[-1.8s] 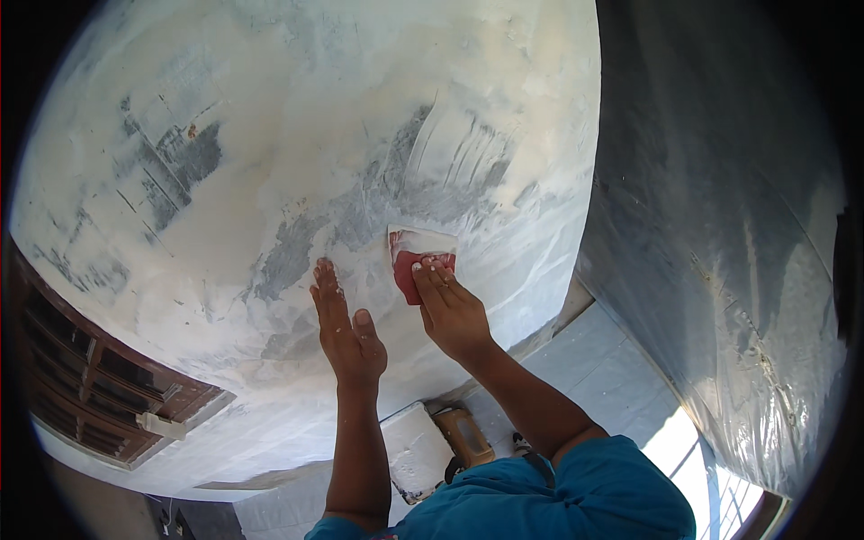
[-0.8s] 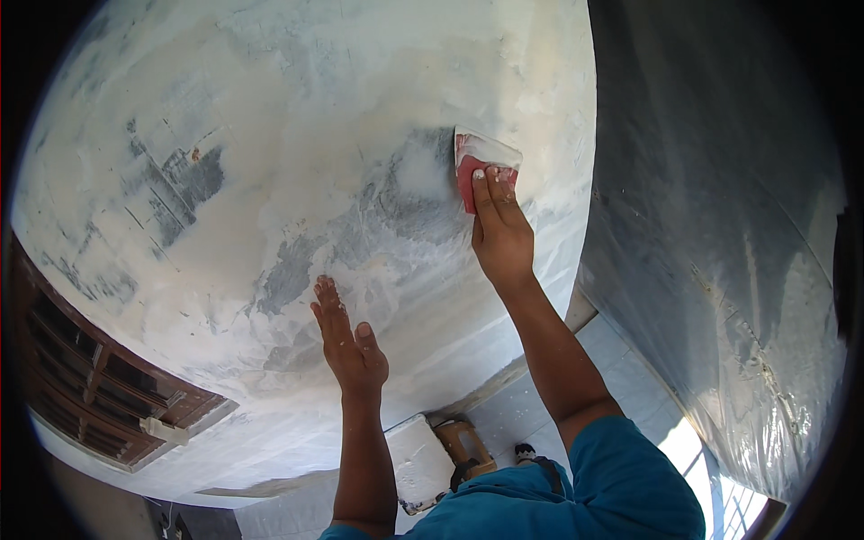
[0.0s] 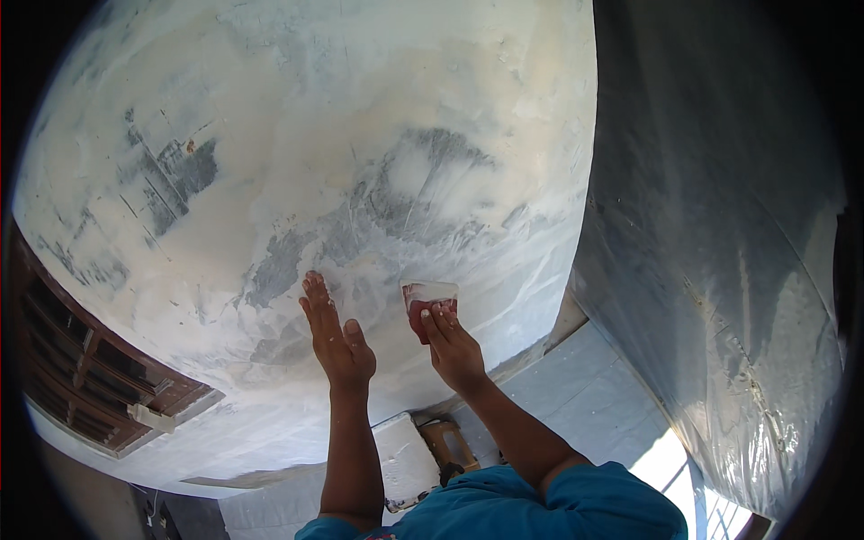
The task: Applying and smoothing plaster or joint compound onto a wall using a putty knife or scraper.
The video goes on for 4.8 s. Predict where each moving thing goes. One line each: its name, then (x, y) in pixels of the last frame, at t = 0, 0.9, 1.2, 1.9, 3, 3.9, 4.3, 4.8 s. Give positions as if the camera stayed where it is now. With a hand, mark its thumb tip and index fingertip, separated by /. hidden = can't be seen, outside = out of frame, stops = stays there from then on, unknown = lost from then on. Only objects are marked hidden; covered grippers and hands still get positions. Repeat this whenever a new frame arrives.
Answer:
red plastic putty scraper: (429, 306) (442, 151) (386, 311) (445, 301) (482, 260) (518, 221) (480, 222) (526, 220)
right hand: (435, 326)/(429, 300) (453, 210)/(451, 169) (418, 316)/(404, 290) (462, 328)/(455, 302) (482, 291)/(477, 266) (521, 259)/(521, 227) (470, 255)/(472, 229) (533, 261)/(536, 230)

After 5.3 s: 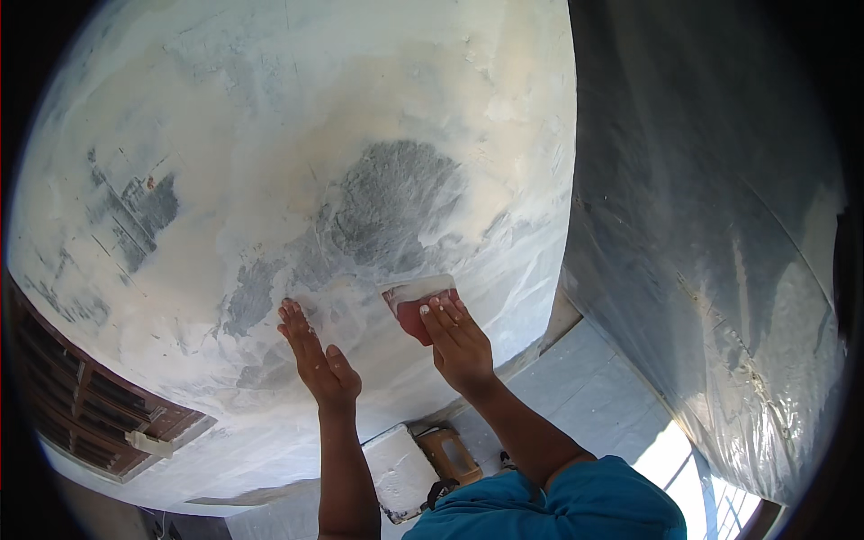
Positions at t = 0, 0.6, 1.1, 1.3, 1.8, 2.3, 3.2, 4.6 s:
red plastic putty scraper: (420, 305) (475, 293) (493, 228) (445, 319) (426, 278) (452, 390) (446, 257) (427, 319)
right hand: (444, 319)/(431, 297) (478, 319)/(475, 298) (497, 265)/(492, 241) (463, 337)/(452, 319) (424, 307)/(418, 283) (460, 404)/(460, 387) (448, 295)/(457, 267) (440, 335)/(440, 314)

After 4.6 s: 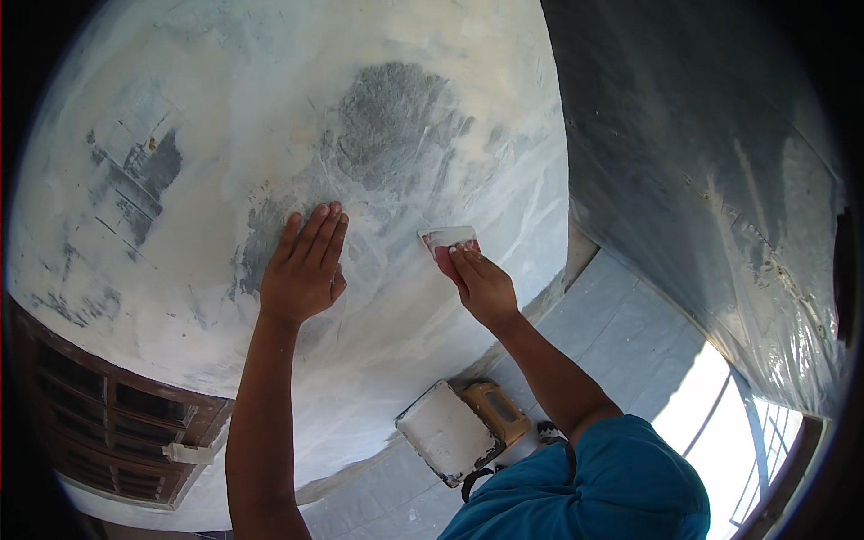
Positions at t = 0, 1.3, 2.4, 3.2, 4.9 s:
red plastic putty scraper: (450, 250) (468, 262) (488, 252) (467, 176) (444, 223)
right hand: (466, 265)/(461, 241) (487, 283)/(480, 260) (509, 270)/(500, 250) (474, 219)/(469, 191) (457, 253)/(439, 229)

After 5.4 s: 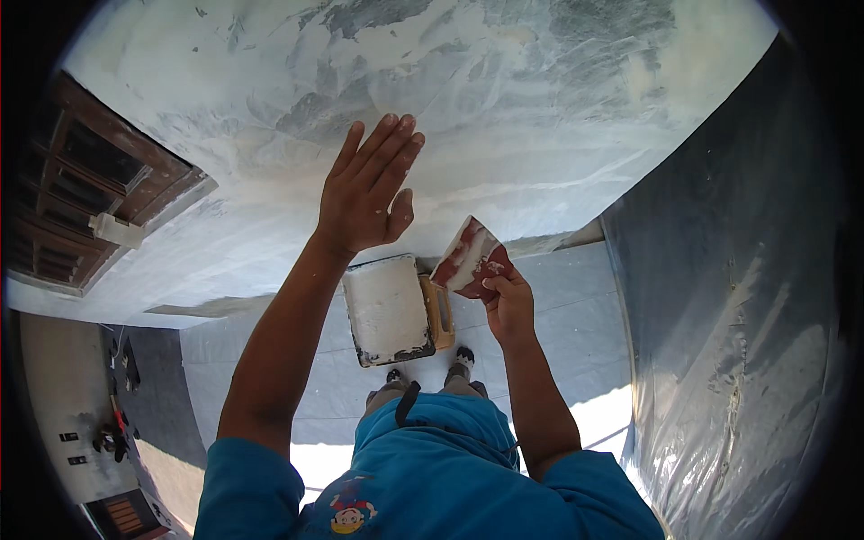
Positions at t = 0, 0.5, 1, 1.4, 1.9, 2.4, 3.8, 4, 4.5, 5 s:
red plastic putty scraper: (473, 261) (445, 341) (430, 329) (425, 312) (421, 325) (408, 324) (386, 307) (393, 309) (387, 309) (395, 326)
black tray of plaster: (387, 309) (387, 309) (387, 309) (388, 314) (385, 318) (375, 323) (356, 326) (365, 324) stops
left hand: (393, 186)/(409, 142) (338, 364)/(336, 363) (339, 338)/(354, 347) (350, 317)/(372, 321) (355, 324)/(370, 326) (349, 344)/(364, 343) (311, 351)/(326, 338) (316, 344)/(332, 331) (312, 343)/(325, 332) (316, 331)/(329, 330)
right hand: (484, 282)/(483, 259) (458, 348)/(458, 335) (437, 325)/(437, 322) (435, 308)/(430, 305) (431, 319)/(427, 313) (420, 316)/(413, 311) (395, 294)/(380, 293) (400, 297)/(385, 294) (394, 297)/(380, 294) (405, 318)/(399, 315)

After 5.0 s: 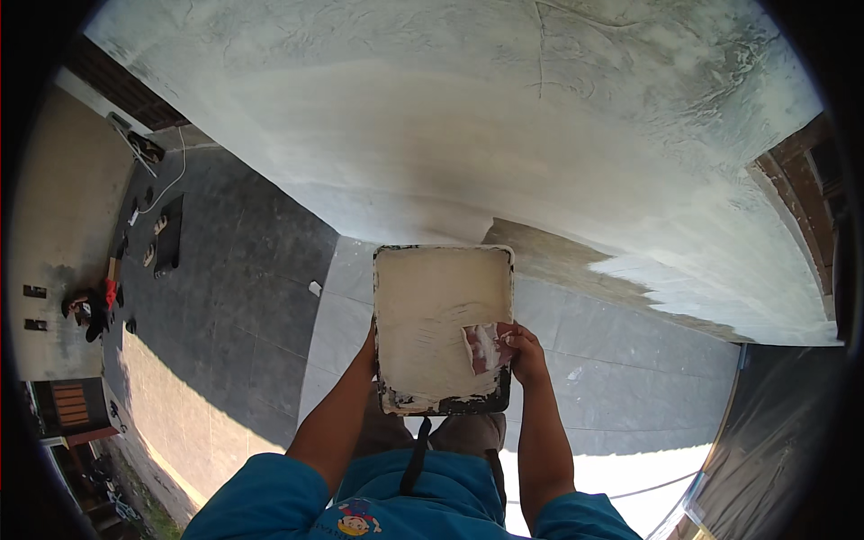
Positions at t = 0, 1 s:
left hand: (378, 310)/(399, 315) (391, 299)/(412, 311)

